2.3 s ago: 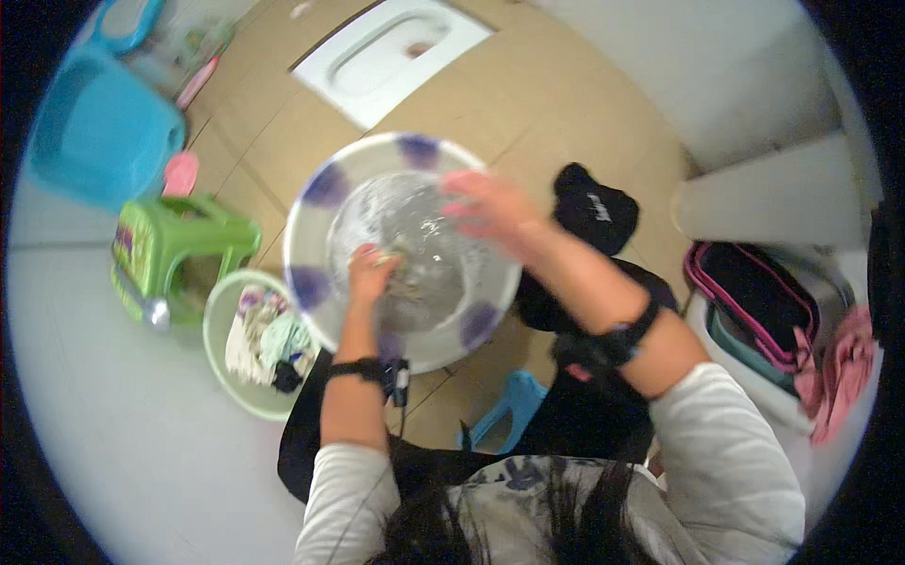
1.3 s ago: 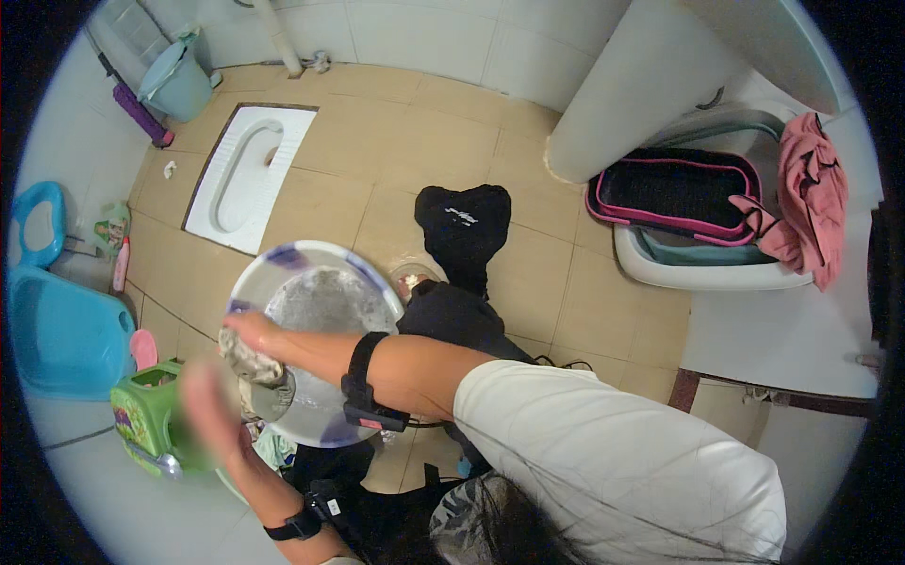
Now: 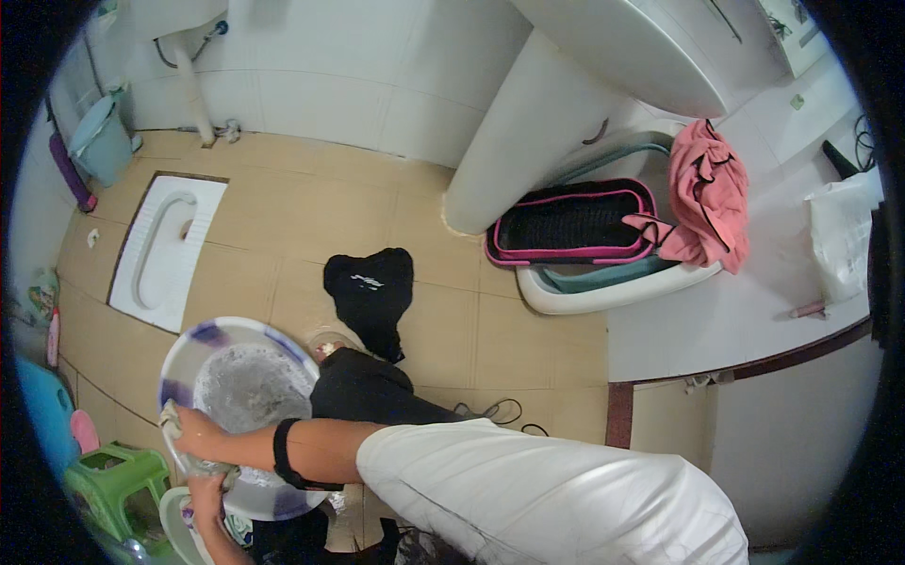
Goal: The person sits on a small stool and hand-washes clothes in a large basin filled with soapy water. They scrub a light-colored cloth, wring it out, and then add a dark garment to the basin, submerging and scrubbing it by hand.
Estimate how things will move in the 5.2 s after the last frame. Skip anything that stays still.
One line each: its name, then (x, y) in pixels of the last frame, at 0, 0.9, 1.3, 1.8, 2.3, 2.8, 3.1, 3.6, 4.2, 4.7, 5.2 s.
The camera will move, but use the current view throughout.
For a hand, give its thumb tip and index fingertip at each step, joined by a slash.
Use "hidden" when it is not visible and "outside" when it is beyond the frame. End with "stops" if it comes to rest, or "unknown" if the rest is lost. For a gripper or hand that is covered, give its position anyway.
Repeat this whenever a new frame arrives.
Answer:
cream patterned cloth: (191, 452) (227, 431) (260, 403) (263, 383) (138, 516) (163, 522) (179, 525) (205, 528) stops
black shorts with white print: (369, 294) (369, 294) (369, 294) (369, 294) (369, 294) (369, 294) (371, 294) (287, 249) (136, 523) outside (206, 554)
left hand: (225, 482)/(214, 465) (227, 469)/(224, 451) (258, 444)/(242, 436) (254, 447)/(230, 439) (138, 548)/(145, 529) (156, 501)/(155, 477) (176, 489)/(180, 470) (201, 475)/(201, 456) (146, 545)/(119, 502) (185, 525)/(162, 500) (181, 524)/(158, 513)
right hand: (175, 436)/(173, 416) (167, 427)/(164, 431) (203, 413)/(208, 413) (197, 399)/(197, 404) (164, 287)/(167, 297) (390, 257)/(395, 260) (391, 294)/(407, 292) (325, 205)/(318, 210) (121, 421)/(108, 387) (190, 506)/(167, 483) (187, 470)/(192, 442)

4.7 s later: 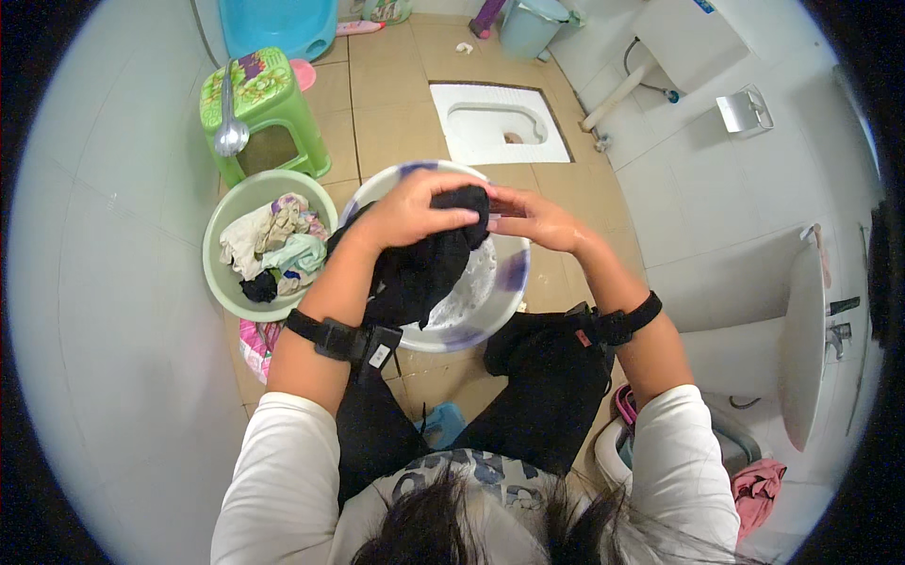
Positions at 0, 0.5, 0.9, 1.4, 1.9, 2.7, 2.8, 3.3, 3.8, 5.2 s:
black shorts with white print: (421, 261) (467, 247) (487, 230) (464, 242) (480, 239) (525, 227) (535, 226) (520, 231) (476, 243) (424, 270)
left hand: (472, 221)/(485, 194) (429, 210)/(424, 181) (424, 156)/(417, 150) (481, 291)/(500, 276) (441, 240)/(449, 217) (391, 156)/(387, 142) (427, 207)/(424, 194) (430, 243)/(433, 234) (412, 227)/(390, 194) (432, 288)/(431, 277)
right hand: (489, 226)/(473, 196) (528, 225)/(535, 225) (544, 160)/(526, 168) (481, 254)/(463, 231) (498, 214)/(480, 217) (538, 192)/(516, 199) (548, 185)/(521, 185) (583, 190)/(559, 180) (521, 234)/(523, 229) (468, 226)/(470, 215)

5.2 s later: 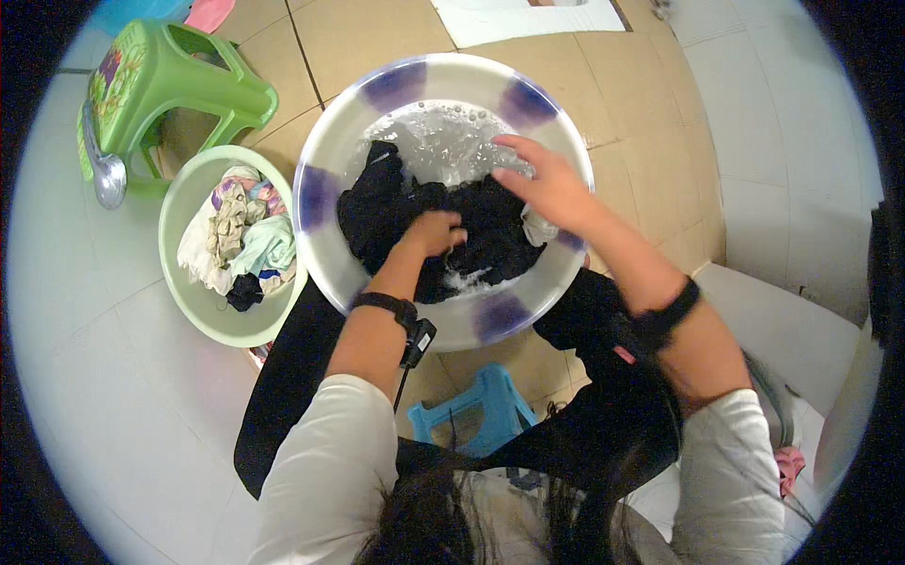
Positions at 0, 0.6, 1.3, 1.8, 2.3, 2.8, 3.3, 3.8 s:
black shorts with white print: (441, 226) (445, 251) (461, 237) (437, 247) (436, 251) (461, 251) (501, 257) (453, 222)
left hand: (457, 241)/(454, 221) (416, 256)/(397, 228) (436, 130)/(434, 114) (455, 283)/(452, 246) (400, 273)/(393, 263) (329, 190)/(337, 168) (300, 180)/(340, 136) (428, 265)/(425, 221)
right hand: (500, 180)/(500, 154) (493, 274)/(495, 253) (481, 37)/(483, 34) (500, 247)/(508, 214) (498, 262)/(498, 243) (541, 165)/(529, 150) (589, 175)/(545, 139) (486, 258)/(481, 214)

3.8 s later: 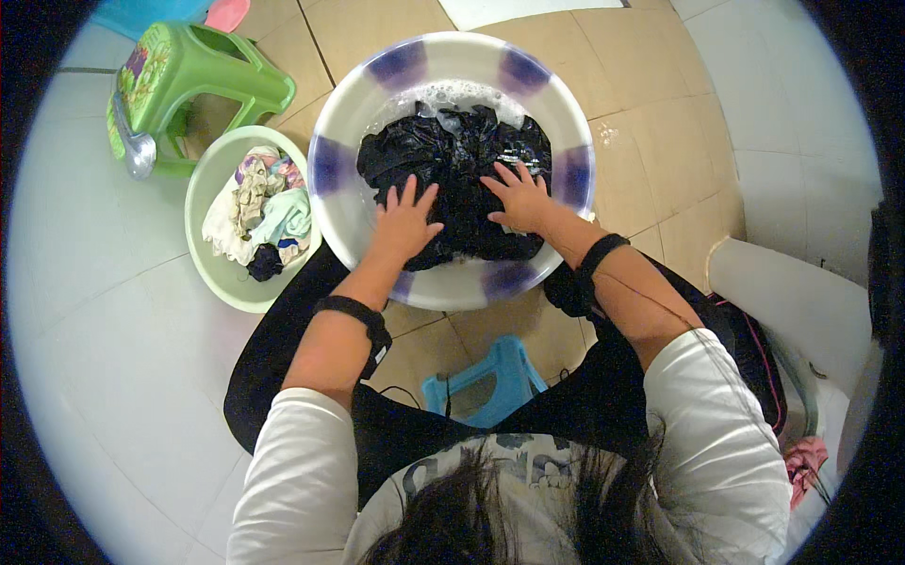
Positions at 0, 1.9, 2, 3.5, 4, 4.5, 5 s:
black shorts with white print: (455, 181) (464, 194) (468, 194) (511, 197) (491, 204) (524, 230) (471, 194)
left hand: (437, 229)/(432, 187) (438, 140)/(439, 134) (445, 141)/(445, 132) (457, 106)/(449, 88) (458, 78)/(439, 103) (471, 134)/(457, 144) (366, 87)/(363, 69)
right hand: (494, 221)/(487, 179) (504, 121)/(504, 115) (511, 109)/(513, 101) (529, 83)/(506, 82) (492, 93)/(445, 102) (477, 85)/(438, 94) (483, 69)/(443, 94)

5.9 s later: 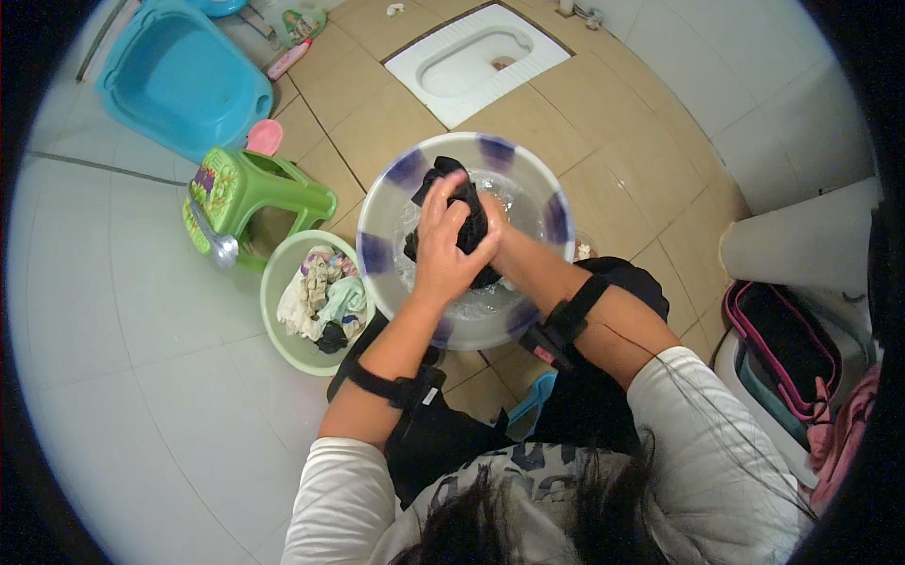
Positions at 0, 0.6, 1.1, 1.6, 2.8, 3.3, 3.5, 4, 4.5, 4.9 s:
black shorts with white print: (455, 219) (452, 235) (427, 234) (450, 224) (465, 249) (461, 237) (455, 240) (453, 232) (442, 249) (441, 241)
left hand: (489, 229)/(468, 222) (444, 191)/(433, 195) (379, 245)/(372, 232) (405, 271)/(408, 269) (472, 315)/(457, 303) (418, 228)/(419, 217) (400, 219)/(404, 204) (380, 250)/(361, 238) (341, 234)/(336, 223) (387, 220)/(383, 206)
right hand: (462, 188)/(437, 191) (444, 197)/(423, 201) (419, 188)/(405, 200) (494, 131)/(487, 134) (506, 167)/(498, 177) (457, 190)/(442, 180) (445, 225)/(419, 198) (468, 194)/(473, 181) (460, 238)/(470, 216) (429, 238)/(423, 175)

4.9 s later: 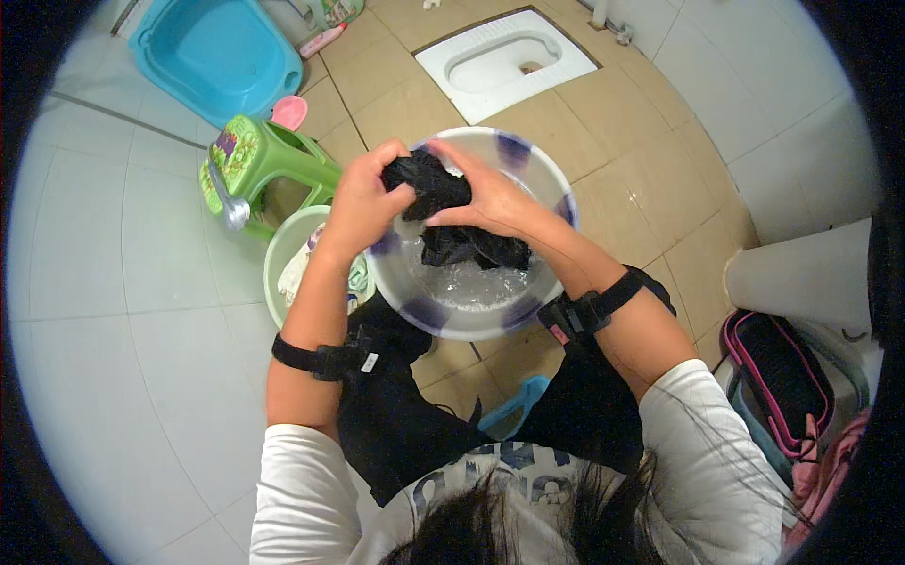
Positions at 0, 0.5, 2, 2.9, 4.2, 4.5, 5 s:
black shorts with white print: (452, 215) (479, 184) (452, 222) (454, 208) (455, 183) (430, 224) (446, 220)
left hand: (403, 186)/(400, 171) (430, 220)/(437, 181) (437, 165)/(433, 167) (437, 169)/(434, 175) (449, 194)/(422, 144) (433, 163)/(419, 162) (443, 170)/(427, 169)
right hand: (441, 211)/(444, 150) (478, 151)/(466, 143) (456, 181)/(437, 198) (456, 152)/(437, 168) (489, 135)/(470, 158) (447, 185)/(428, 204) (443, 182)/(421, 193)

